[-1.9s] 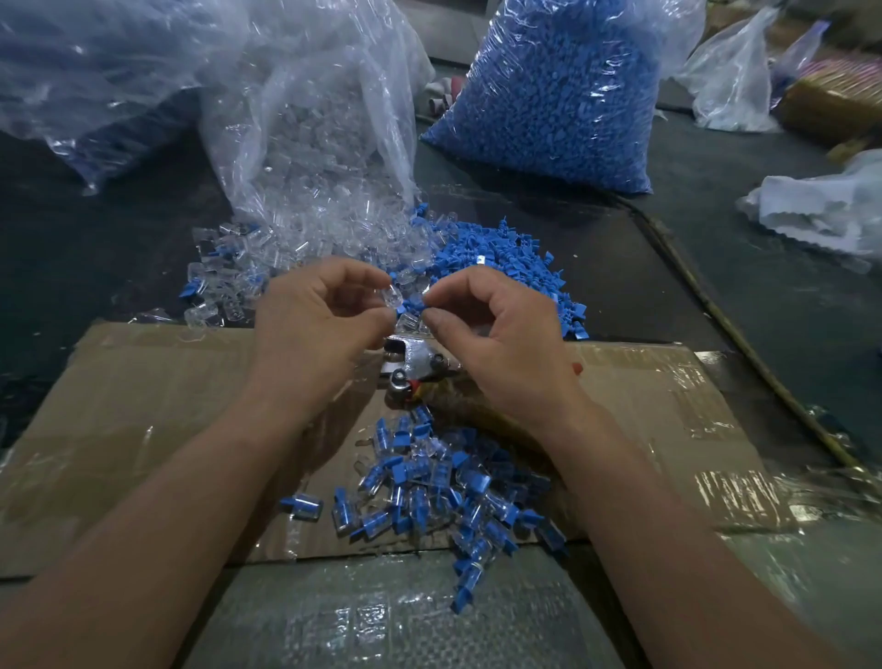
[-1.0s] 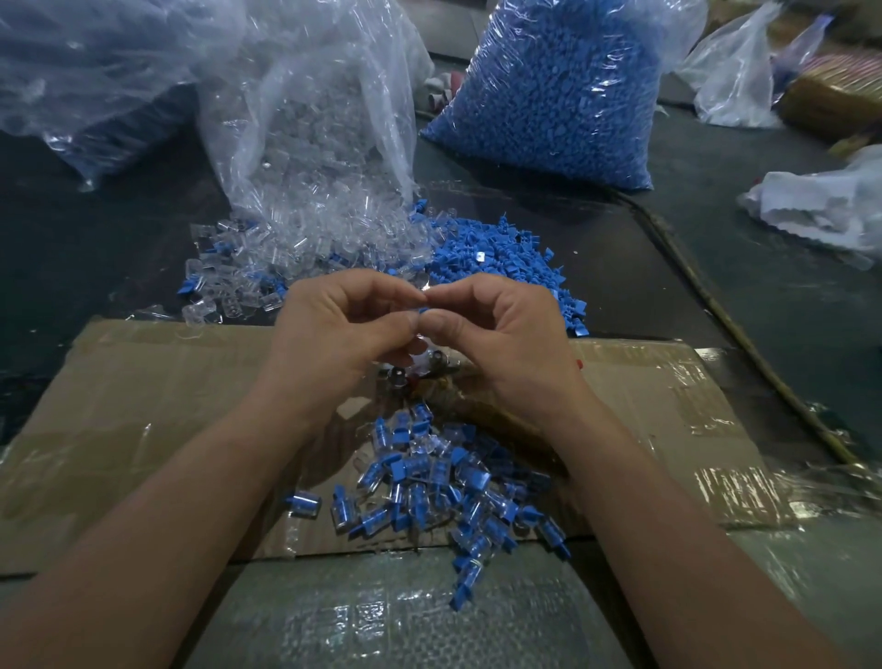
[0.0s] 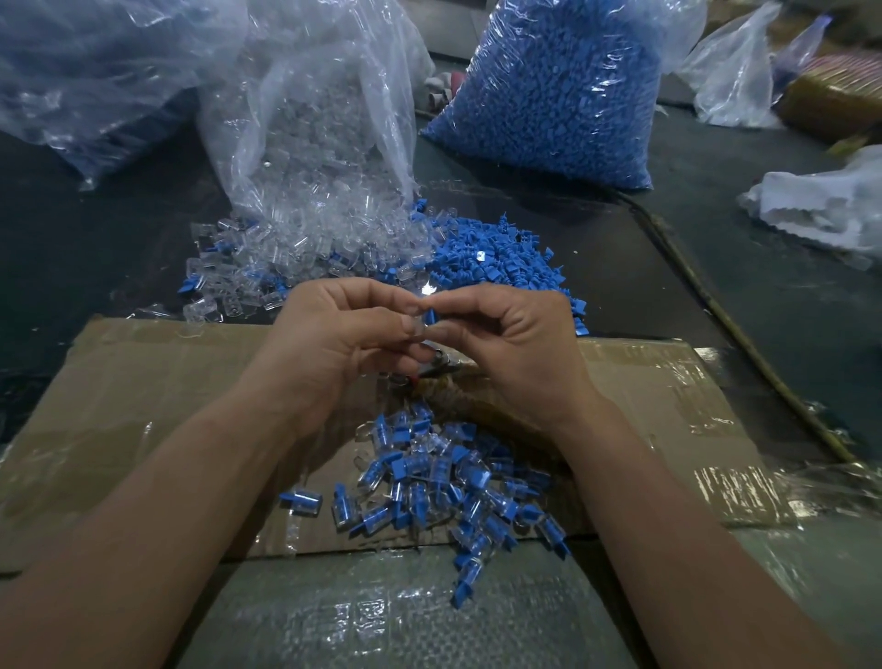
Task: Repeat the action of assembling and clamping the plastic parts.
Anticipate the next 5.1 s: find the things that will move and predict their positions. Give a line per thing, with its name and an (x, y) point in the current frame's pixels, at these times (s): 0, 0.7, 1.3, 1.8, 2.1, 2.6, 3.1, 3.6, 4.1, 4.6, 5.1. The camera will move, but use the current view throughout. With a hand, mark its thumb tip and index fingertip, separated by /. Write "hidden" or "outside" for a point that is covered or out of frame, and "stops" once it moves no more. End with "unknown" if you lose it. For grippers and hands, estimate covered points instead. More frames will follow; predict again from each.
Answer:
metal pliers with yellow wrapped handle: (446, 375) (446, 375) (440, 378) (442, 356) (446, 349) (458, 280) (441, 295) (439, 304) (440, 307) (435, 307) (473, 355)
small blue plastic insert: (429, 317) (426, 321) (403, 298) (398, 295) (388, 287) (383, 279) (383, 276) (383, 281) (381, 287) (381, 287) (456, 385)
left hand: (419, 333)/(427, 320) (422, 335)/(425, 325) (398, 312)/(394, 300) (392, 307)/(389, 295) (388, 302)/(381, 289) (378, 290)/(382, 281) (382, 287)/(384, 277) (381, 291)/(386, 282) (381, 293)/(386, 287) (381, 293)/(386, 287) (450, 379)/(459, 372)
right hand: (428, 327)/(420, 279) (420, 343)/(414, 294) (474, 417)/(461, 352) (468, 391)/(455, 345) (472, 353)/(461, 333) (464, 314)/(476, 292) (453, 331)/(459, 304) (448, 341)/(456, 316) (453, 345)/(457, 326) (451, 340)/(450, 317) (449, 386)/(467, 348)

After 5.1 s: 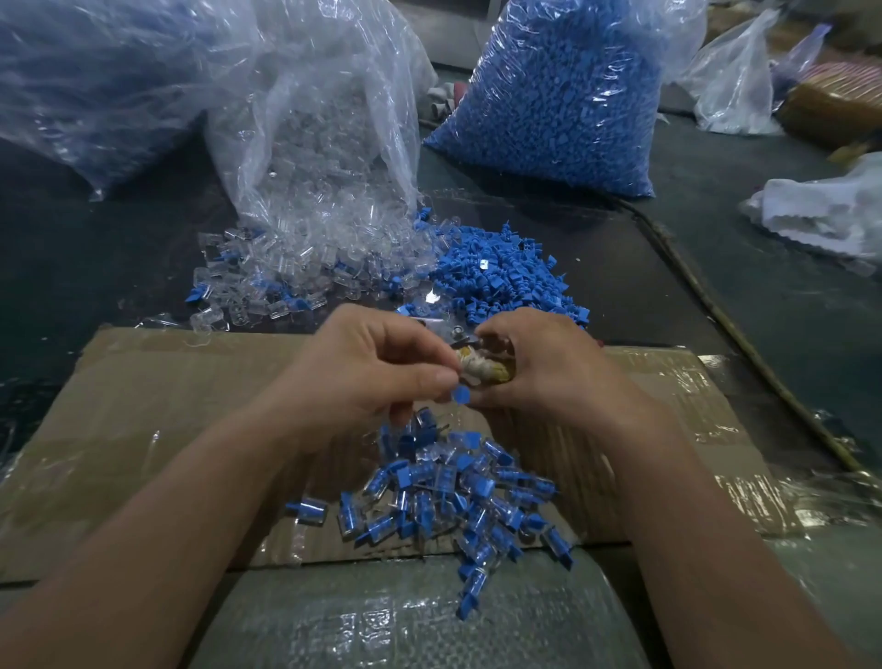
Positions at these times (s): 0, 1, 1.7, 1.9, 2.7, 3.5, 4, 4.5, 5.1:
metal pliers with yellow wrapped handle: (477, 363) (455, 381) (458, 389) stops
small blue plastic insert: hidden hidden hidden hidden (465, 334) (450, 323) (437, 314) (434, 313) (424, 325)
left hand: (455, 389)/(463, 381) (401, 321)/(414, 273) (386, 329)/(421, 290) (392, 323)/(413, 301) (403, 328)/(409, 286) (396, 313)/(408, 278) (409, 322)/(410, 309) (429, 328)/(432, 316) (427, 334)/(418, 322)
right hand: (453, 394)/(470, 356) (457, 365)/(458, 347) (477, 334)/(475, 334) (485, 323)/(483, 325) (476, 329)/(455, 319) (466, 330)/(456, 325) (439, 321)/(445, 313) (416, 326)/(429, 307) (422, 343)/(412, 294)

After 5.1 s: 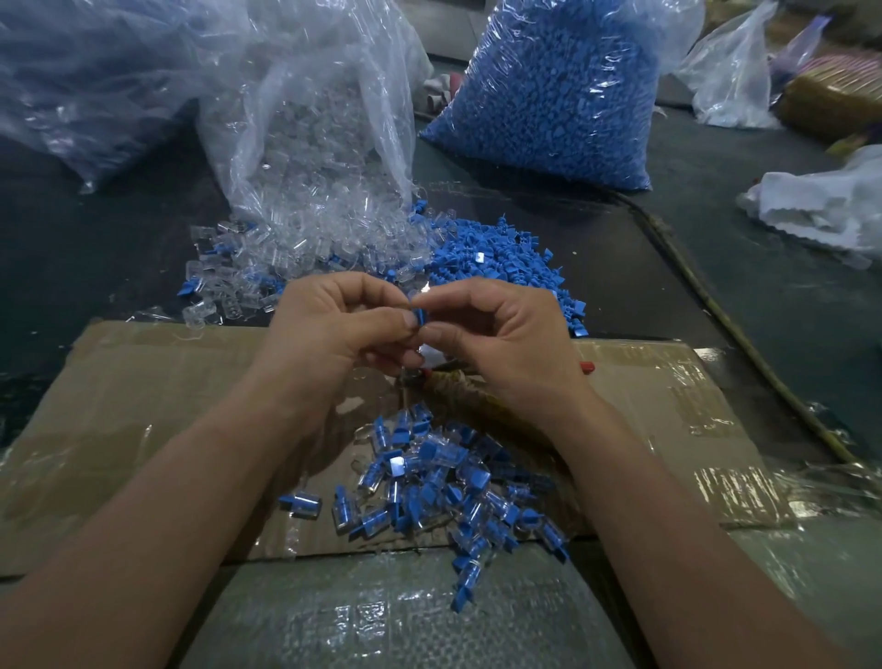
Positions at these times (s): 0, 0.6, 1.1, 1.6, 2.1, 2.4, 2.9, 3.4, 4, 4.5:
metal pliers with yellow wrapped handle: (451, 381) (451, 381) (451, 381) (451, 381) (457, 379) (459, 359) (476, 281) (449, 299) (440, 307) (437, 309)
small blue plastic insert: (419, 317) (428, 315) (429, 318) (412, 302) (407, 297) (400, 296) (388, 285) (383, 277) (381, 278) (378, 288)
left hand: (421, 326)/(413, 315) (415, 333)/(421, 316) (427, 331)/(422, 319) (408, 315)/(404, 307) (402, 311)/(399, 301) (398, 311)/(394, 298) (386, 299)/(384, 289) (385, 288)/(379, 277) (387, 289)/(384, 281) (384, 287)/(382, 285)
right hand: (417, 335)/(407, 286) (425, 325)/(418, 280) (425, 325)/(416, 280) (449, 350)/(457, 330) (460, 409)/(461, 344) (459, 412)/(463, 321) (509, 329)/(496, 299) (461, 342)/(458, 306) (456, 351)/(456, 318) (451, 349)/(451, 330)

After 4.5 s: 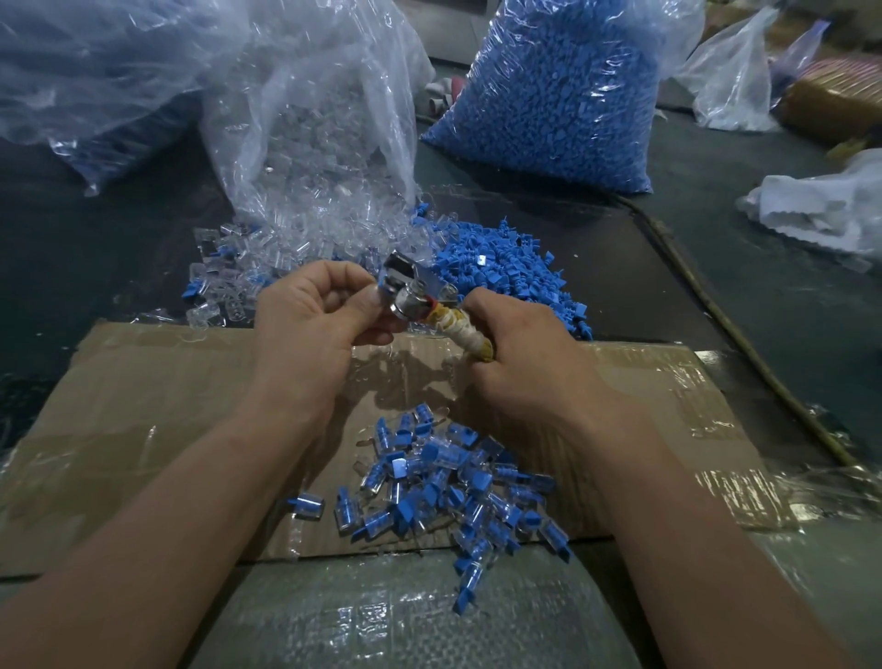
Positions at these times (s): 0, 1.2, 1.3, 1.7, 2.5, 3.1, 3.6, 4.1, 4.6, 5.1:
metal pliers with yellow wrapped handle: (440, 312) (464, 361) (478, 372) (450, 369) (454, 378) stops
small blue plastic insert: (382, 291) (475, 430) (471, 432) hidden hidden hidden hidden hidden hidden hidden
small blue plastic insert: hidden hidden hidden hidden hidden (468, 320) (461, 317) (452, 312) (439, 307) (429, 314)
small clear plastic housing: hidden hidden hidden hidden (387, 328) (384, 326) (395, 292) (430, 323) (420, 311) (417, 316)
left hand: (387, 291)/(386, 288) (472, 441)/(479, 422) (462, 392)/(465, 384) (376, 308)/(389, 291) (380, 322)/(392, 294) (386, 326)/(388, 293) (397, 301)/(406, 254) (425, 327)/(433, 314) (413, 319)/(418, 305) (423, 328)/(432, 300)
right hand: (454, 352)/(454, 333) (449, 407)/(449, 332) (450, 413)/(447, 334) (454, 377)/(451, 338) (471, 309)/(462, 289) (465, 314)/(444, 299) (451, 311)/(442, 303) (432, 328)/(425, 310) (439, 304)/(441, 293) (430, 315)/(430, 311)

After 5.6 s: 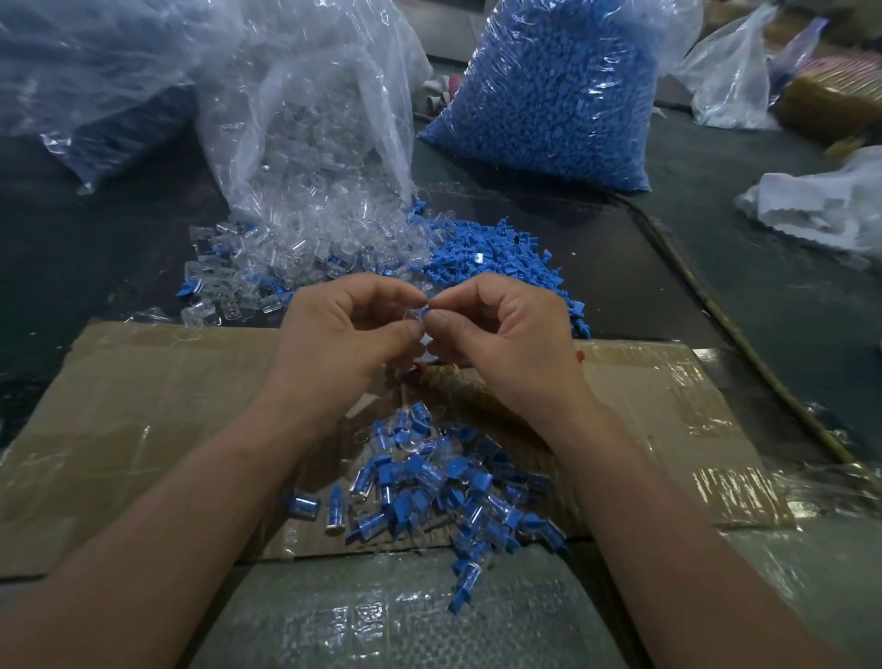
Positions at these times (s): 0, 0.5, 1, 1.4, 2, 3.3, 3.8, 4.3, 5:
metal pliers with yellow wrapped handle: (449, 377) (449, 377) (449, 377) (449, 377) (449, 377) (460, 289) (443, 303) stops
small blue plastic insert: (420, 313) (422, 316) (430, 316) (429, 320) (411, 309) (386, 284) (382, 279) stops
left hand: (425, 328)/(434, 301) (426, 327)/(425, 313) (419, 335)/(422, 315) (424, 336)/(431, 324) (411, 324)/(406, 313) (383, 295)/(384, 286) stops
right hand: (419, 317)/(422, 310) (413, 335)/(406, 291) (426, 324)/(419, 278) (426, 330)/(419, 281) (453, 355)/(459, 318) (475, 328)/(482, 306) (461, 342)/(465, 319) (458, 343)/(462, 319) (451, 342)/(454, 326)

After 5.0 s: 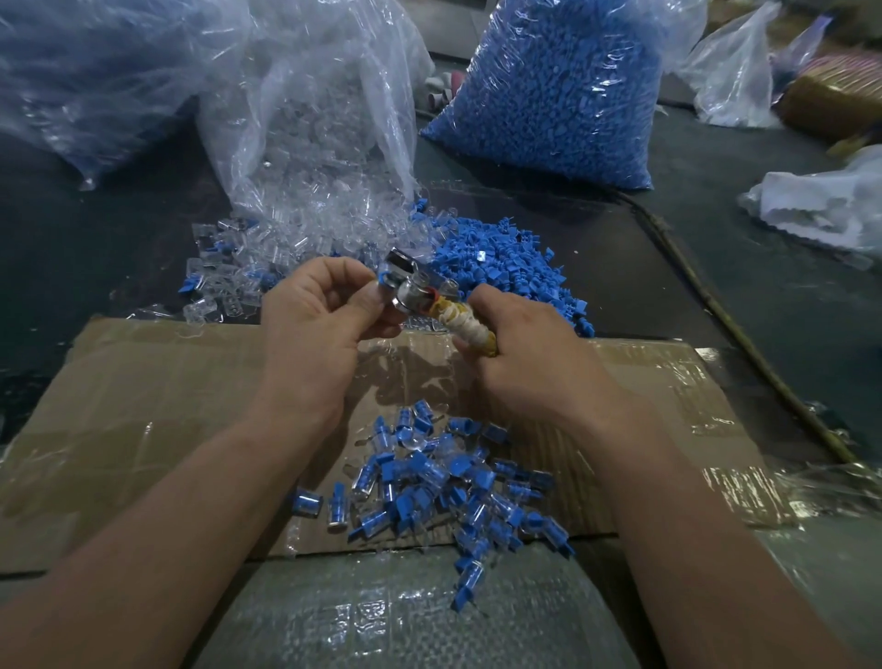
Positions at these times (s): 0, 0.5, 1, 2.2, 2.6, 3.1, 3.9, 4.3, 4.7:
metal pliers with yellow wrapped handle: (441, 305) (451, 296) (469, 360) (456, 376) stops
small blue plastic insert: (382, 281) (379, 274) (467, 424) hidden hidden hidden hidden hidden hidden
small blue plastic insert: hidden hidden hidden hidden hidden hidden hidden (488, 324) (507, 299)
left hand: (386, 288)/(387, 282) (373, 286)/(371, 275) (465, 421)/(474, 407) (345, 298)/(369, 268) (376, 322)/(412, 268) (383, 313)/(394, 275) (371, 290)/(387, 247) (396, 308)/(394, 306) (395, 302)/(408, 281)
right hand: (454, 340)/(457, 324) (466, 335)/(452, 306) (456, 401)/(453, 332) (447, 302)/(435, 267) (449, 316)/(433, 296) (449, 309)/(444, 306) (508, 293)/(496, 275) (493, 317)/(485, 304) (493, 304)/(486, 281)

